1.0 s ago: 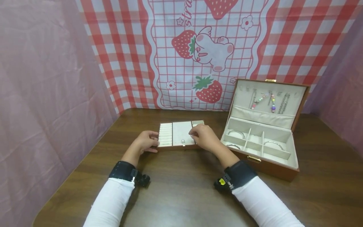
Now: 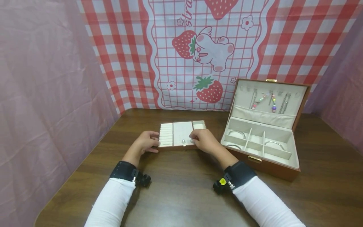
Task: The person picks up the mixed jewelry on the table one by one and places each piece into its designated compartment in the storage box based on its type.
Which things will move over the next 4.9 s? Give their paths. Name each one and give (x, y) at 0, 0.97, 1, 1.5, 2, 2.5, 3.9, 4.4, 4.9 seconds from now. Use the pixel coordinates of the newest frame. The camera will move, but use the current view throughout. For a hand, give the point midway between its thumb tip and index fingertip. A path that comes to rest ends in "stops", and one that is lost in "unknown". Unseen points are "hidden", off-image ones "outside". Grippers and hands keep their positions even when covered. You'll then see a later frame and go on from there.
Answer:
pearl earring: (192, 141) (192, 141) (191, 142) (179, 151) (178, 151) (177, 148) (197, 129) (210, 127) (219, 127)
cream-lined jewelry tray: (182, 134) (182, 134) (182, 135) (172, 142) (171, 143) (171, 140) (189, 120) (201, 117) (210, 117)
left hand: (163, 139) (162, 140) (162, 140) (152, 145) (152, 142) (150, 139) (162, 118) (172, 115) (181, 114)
right hand: (195, 139) (203, 132) (203, 133) (198, 138) (200, 146) (200, 144) (223, 120) (236, 119) (246, 119)

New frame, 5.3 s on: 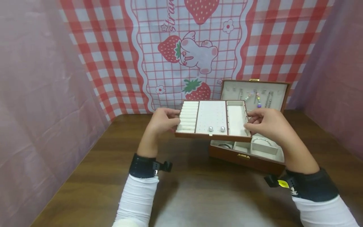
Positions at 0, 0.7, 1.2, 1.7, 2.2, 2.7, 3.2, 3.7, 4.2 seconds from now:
pearl earring: (222, 129) (243, 130) (257, 134) (262, 140) (258, 145) (257, 147) (255, 149) stops
cream-lined jewelry tray: (213, 119) (233, 120) (246, 123) (252, 129) (248, 135) (247, 137) stops
left hand: (183, 117) (202, 115) (215, 118) (222, 123) (221, 128) (217, 133) (215, 133) (219, 133) (228, 94)
right hand: (248, 121) (268, 124) (282, 129) (288, 135) (282, 140) (280, 144) (280, 146) (280, 141) (293, 98)

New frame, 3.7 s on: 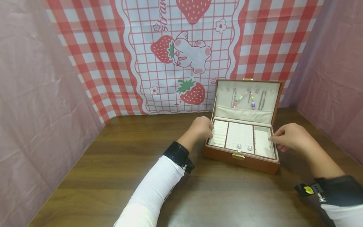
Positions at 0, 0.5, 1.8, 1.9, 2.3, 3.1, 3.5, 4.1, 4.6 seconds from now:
left hand: (214, 133) (221, 94) (215, 94) (215, 97) (216, 111) (213, 136) (215, 137) (235, 144) (236, 145)
right hand: (273, 139) (286, 96) unknown

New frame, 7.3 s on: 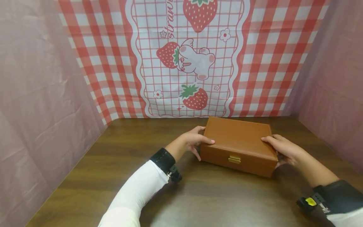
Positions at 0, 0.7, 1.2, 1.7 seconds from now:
brown leather jewelry box: (238, 145) (203, 141) (197, 142) (197, 142)
left hand: (213, 134) (181, 136) (175, 138) (175, 138)
right hand: (266, 139) (227, 133) (220, 133) (221, 132)

